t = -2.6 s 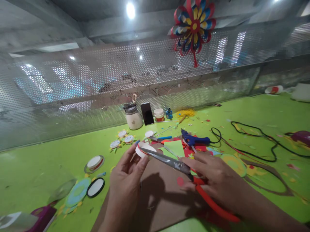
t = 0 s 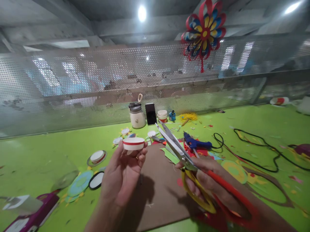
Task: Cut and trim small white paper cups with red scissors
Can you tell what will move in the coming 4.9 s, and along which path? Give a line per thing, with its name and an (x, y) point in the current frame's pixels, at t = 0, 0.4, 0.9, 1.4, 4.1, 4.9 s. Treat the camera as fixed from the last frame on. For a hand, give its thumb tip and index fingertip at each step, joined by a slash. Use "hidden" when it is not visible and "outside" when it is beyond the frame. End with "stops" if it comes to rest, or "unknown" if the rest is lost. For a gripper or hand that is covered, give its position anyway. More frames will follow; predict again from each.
small white paper cup with red stripe: (134, 144) (136, 148) (141, 152) (143, 153) (148, 149) (146, 147)
large red-handled scissors: hidden (188, 161) (185, 170) (185, 171) hidden (185, 174)
left hand: (125, 143)/(136, 137) (131, 147)/(141, 144) (140, 145)/(144, 148) (138, 145)/(147, 150) (158, 156)/(144, 140) (147, 148)/(141, 139)

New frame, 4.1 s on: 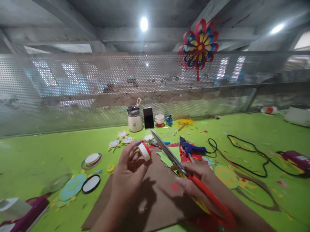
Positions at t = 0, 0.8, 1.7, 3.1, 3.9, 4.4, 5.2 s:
left hand: (154, 159)/(141, 143) (143, 150)/(138, 142) (146, 152)/(142, 144) (145, 151)/(140, 144) (144, 151)/(137, 142) (144, 150)/(138, 143) (147, 152)/(139, 144)

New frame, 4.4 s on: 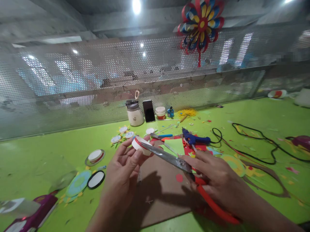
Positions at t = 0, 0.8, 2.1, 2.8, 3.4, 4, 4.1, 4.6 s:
left hand: (144, 146)/(137, 138) (147, 148)/(138, 140) (140, 148)/(134, 139) (146, 148)/(139, 141) (147, 149)/(139, 143) (148, 149)/(138, 142) (148, 149)/(138, 143) (150, 151)/(137, 139)
right hand: (198, 176)/(181, 161) (193, 175)/(181, 160) (200, 175)/(183, 165) (205, 174)/(184, 160) (205, 176)/(184, 165) (202, 174)/(184, 164) stops

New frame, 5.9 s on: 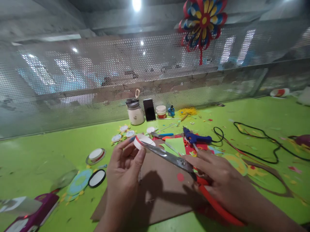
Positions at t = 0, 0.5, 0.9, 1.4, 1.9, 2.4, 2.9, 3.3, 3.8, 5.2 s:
left hand: (144, 149)/(135, 140) (147, 150)/(139, 141) (148, 149)/(138, 140) (150, 151)/(140, 140) (151, 150)/(141, 140) (145, 148)/(138, 142) (148, 147)/(138, 140) (147, 148)/(137, 141) (143, 146)/(136, 141) (148, 147)/(137, 141)

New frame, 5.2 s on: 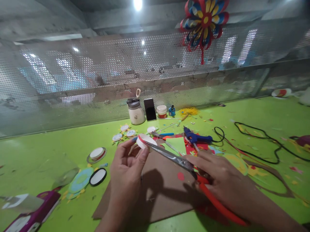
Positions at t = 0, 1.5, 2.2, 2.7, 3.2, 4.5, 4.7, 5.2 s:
left hand: (149, 146)/(138, 140) (142, 144)/(139, 139) (146, 144)/(138, 139) (145, 144)/(138, 140) (142, 143)/(142, 138) (145, 143)/(143, 139) stops

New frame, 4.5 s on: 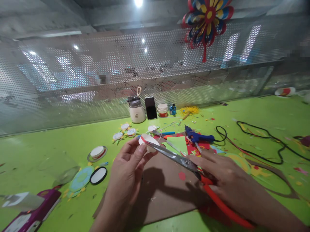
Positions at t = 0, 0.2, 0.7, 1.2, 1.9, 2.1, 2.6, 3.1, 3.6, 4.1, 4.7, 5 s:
right hand: (207, 174)/(189, 163) (204, 174)/(188, 164) (205, 175)/(189, 164) (206, 174)/(189, 165) (208, 176)/(190, 169) (208, 174)/(193, 172) (209, 175)/(191, 169) (208, 176)/(196, 176) (209, 175)/(191, 169) (208, 174)/(190, 165) stops

